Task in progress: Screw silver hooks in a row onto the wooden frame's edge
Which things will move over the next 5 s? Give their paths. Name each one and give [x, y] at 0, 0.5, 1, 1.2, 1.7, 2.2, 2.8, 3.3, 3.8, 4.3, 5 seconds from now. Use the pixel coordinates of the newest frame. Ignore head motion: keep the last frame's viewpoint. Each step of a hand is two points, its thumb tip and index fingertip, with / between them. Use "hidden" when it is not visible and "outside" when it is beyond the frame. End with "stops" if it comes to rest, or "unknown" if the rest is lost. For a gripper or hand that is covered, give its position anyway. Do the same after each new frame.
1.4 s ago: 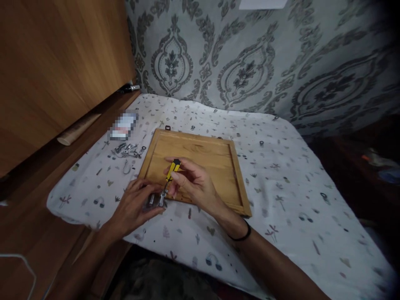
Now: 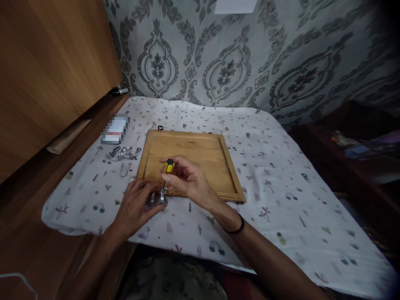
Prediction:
yellow and black screwdriver: [168, 171] [164, 172] [173, 171] [185, 179] [178, 182] [177, 177] [177, 180] [178, 179] [177, 178] [178, 181] [177, 188]
right hand: [159, 177]/[165, 171] [157, 179]/[162, 172] [165, 175]/[167, 173] [181, 183]/[176, 176] [177, 203]/[170, 194] [164, 201]/[168, 204] [172, 201]/[170, 199] [172, 203]/[171, 208] [174, 201]/[174, 202] [184, 205]/[180, 200] [184, 206]/[187, 213]

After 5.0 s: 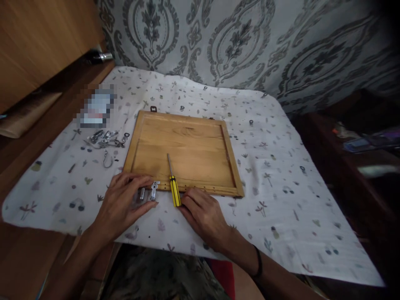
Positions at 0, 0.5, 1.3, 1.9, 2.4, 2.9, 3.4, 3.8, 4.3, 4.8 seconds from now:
yellow and black screwdriver: [173, 182] [173, 182] [173, 182] [173, 182] [173, 182] [173, 182] [173, 182] [173, 182] [173, 186] [192, 174]
right hand: [178, 203]/[180, 209] [179, 199]/[177, 204] [168, 187]/[162, 189] [153, 184]/[148, 185] [155, 185]/[152, 180] [154, 186]/[151, 178] [152, 187]/[151, 177] [165, 171]/[158, 165] [177, 190]/[166, 191] [186, 176]/[181, 170]

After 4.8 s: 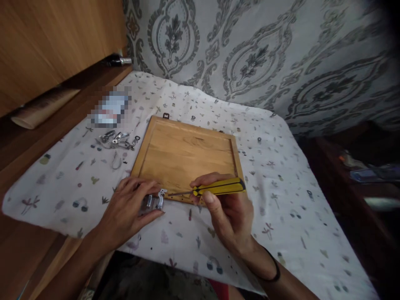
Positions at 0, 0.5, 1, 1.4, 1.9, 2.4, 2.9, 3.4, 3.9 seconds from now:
yellow and black screwdriver: [209, 189] [192, 188] [184, 187] [175, 181] [172, 179] [172, 177] [174, 179] [187, 179] [198, 187]
right hand: [202, 190]/[197, 184] [185, 193]/[182, 184] [172, 192]/[177, 186] [174, 187]/[173, 178] [174, 184]/[174, 172] [178, 179]/[177, 162] [177, 174]/[166, 158] [182, 174]/[165, 162] [185, 183]/[170, 171]

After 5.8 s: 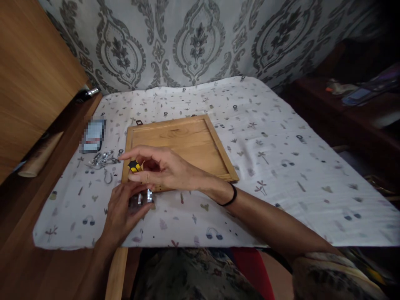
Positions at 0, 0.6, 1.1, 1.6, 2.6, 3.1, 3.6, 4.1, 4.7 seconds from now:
yellow and black screwdriver: [137, 169] [140, 171] [143, 169] [141, 168] [138, 170] [136, 170] [133, 173] [126, 175] [136, 169]
right hand: [124, 183]/[124, 170] [128, 184]/[128, 177] [127, 171]/[136, 168] [128, 168]/[133, 170] [131, 164]/[124, 164] [125, 174]/[125, 170] [124, 181]/[123, 177] [113, 188]/[127, 185] [124, 177]/[136, 177]

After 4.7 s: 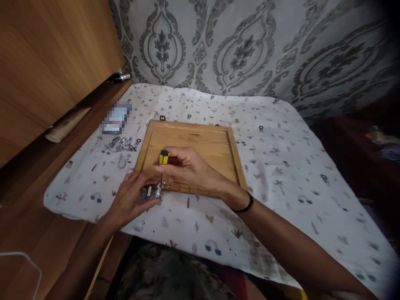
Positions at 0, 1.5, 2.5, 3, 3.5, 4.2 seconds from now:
yellow and black screwdriver: [163, 163] [151, 158] [161, 170] [162, 171] [161, 169] [173, 167]
right hand: [153, 168]/[159, 170] [151, 126]/[139, 162] [147, 178]/[140, 170] [142, 177]/[163, 175] [147, 175]/[160, 175] [160, 169]/[168, 170]

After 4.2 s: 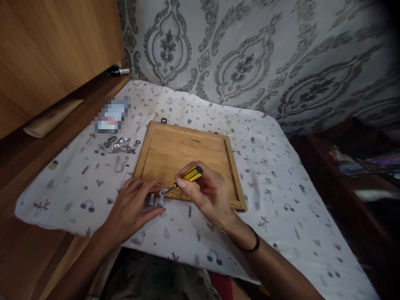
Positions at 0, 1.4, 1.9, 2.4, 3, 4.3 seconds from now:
yellow and black screwdriver: [186, 178] [178, 180] [186, 176] [184, 177] [175, 179] [167, 180]
right hand: [173, 180]/[179, 181] [159, 189]/[176, 188] [170, 178]/[178, 183] [168, 181]/[178, 187] [162, 187]/[177, 186] [156, 197]/[160, 193]

